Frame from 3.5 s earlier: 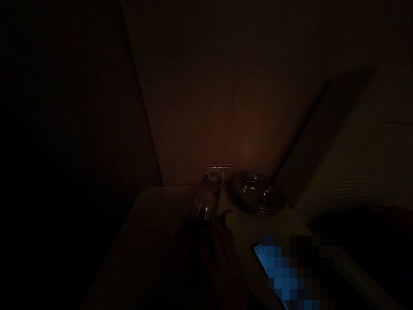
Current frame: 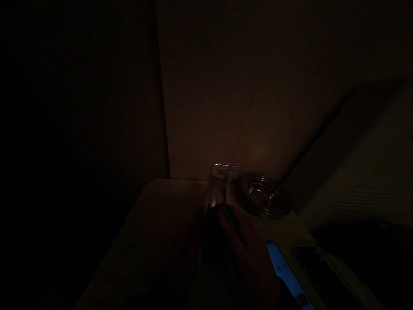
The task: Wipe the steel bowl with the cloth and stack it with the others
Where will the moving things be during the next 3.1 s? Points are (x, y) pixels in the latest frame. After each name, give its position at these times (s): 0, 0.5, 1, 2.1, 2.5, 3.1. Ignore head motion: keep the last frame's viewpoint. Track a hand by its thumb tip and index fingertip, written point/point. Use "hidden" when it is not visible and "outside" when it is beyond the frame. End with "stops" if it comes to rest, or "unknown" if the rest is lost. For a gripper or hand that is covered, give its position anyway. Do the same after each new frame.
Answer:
dark cloth: (217, 228) (216, 229) (217, 221) (216, 228) (211, 236) (216, 234)
left hand: (192, 229)/(196, 216) (200, 225)/(203, 214) (201, 222)/(202, 211) (204, 224)/(205, 213) (198, 232)/(200, 220) (199, 230)/(203, 221)
right hand: (228, 239)/(216, 213) (229, 233)/(213, 212) (215, 232)/(211, 207) (221, 227)/(209, 209) (218, 245)/(203, 233) (225, 240)/(211, 226)

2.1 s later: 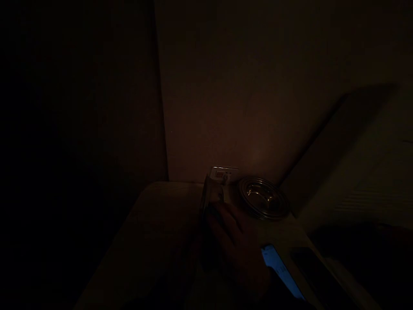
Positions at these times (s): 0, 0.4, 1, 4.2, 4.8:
dark cloth: (213, 231) (207, 239) (213, 237) (209, 239) (210, 240)
left hand: (201, 227)/(202, 216) (195, 235)/(197, 223) (195, 233)/(201, 224) unknown
right hand: (218, 230)/(206, 212) (214, 248)/(200, 236) (222, 243)/(208, 229) (212, 249)/(207, 224) (218, 249)/(213, 227)

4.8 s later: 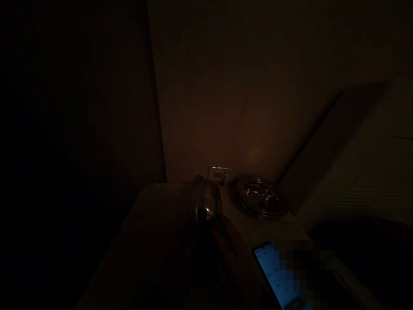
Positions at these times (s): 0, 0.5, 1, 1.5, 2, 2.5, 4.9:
steel bowl: (206, 208) (210, 208) (211, 209) (219, 211) (221, 213) (222, 214) hidden
dark cloth: (209, 241) (216, 228) (216, 237) (227, 241) (239, 225) (239, 221) (215, 242)
left hand: (196, 229)/(198, 220) (201, 233)/(204, 223) (204, 235)/(206, 224) (207, 236)/(209, 224) unknown
right hand: (217, 250)/(211, 228) (225, 216)/(215, 193) (225, 238)/(210, 220) (236, 237)/(220, 219) (240, 220)/(227, 204) (243, 211)/(228, 195) (223, 255)/(218, 233)

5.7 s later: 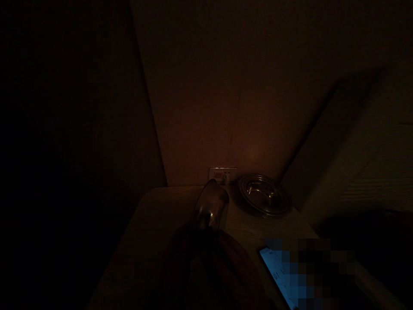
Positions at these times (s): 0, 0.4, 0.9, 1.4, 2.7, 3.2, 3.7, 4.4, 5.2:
steel bowl: (210, 214) (211, 214) (215, 211) (214, 211) (205, 222) (201, 221) (203, 225) (206, 229) (208, 233)
dark cloth: (212, 250) (208, 253) (219, 237) (212, 237) (233, 221) (232, 219) (207, 245) (227, 256) (226, 262)
left hand: (192, 230)/(194, 219) (196, 234)/(198, 222) (201, 240)/(204, 227) (199, 239)/(202, 226) (169, 218)/(180, 207) (164, 215)/(174, 200) unknown
right hand: (219, 268)/(218, 242) (219, 276)/(208, 255) (231, 235)/(217, 222) (218, 248)/(203, 231) (235, 197)/(228, 187) (234, 200)/(227, 185) (219, 263)/(202, 249) (243, 271)/(233, 246) (237, 267)/(229, 246)

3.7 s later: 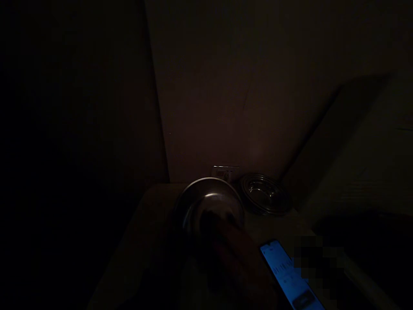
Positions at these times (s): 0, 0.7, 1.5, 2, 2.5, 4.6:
steel bowl: (206, 220) (208, 225) (210, 229) (209, 228) hidden (207, 222)
dark cloth: (212, 237) (230, 249) (229, 254) (228, 255) (230, 259) (218, 253)
right hand: (223, 254)/(208, 240) (244, 263)/(236, 239) (239, 260)/(231, 239) (237, 266)/(226, 245) (231, 263)/(223, 248) (218, 258)/(212, 246)

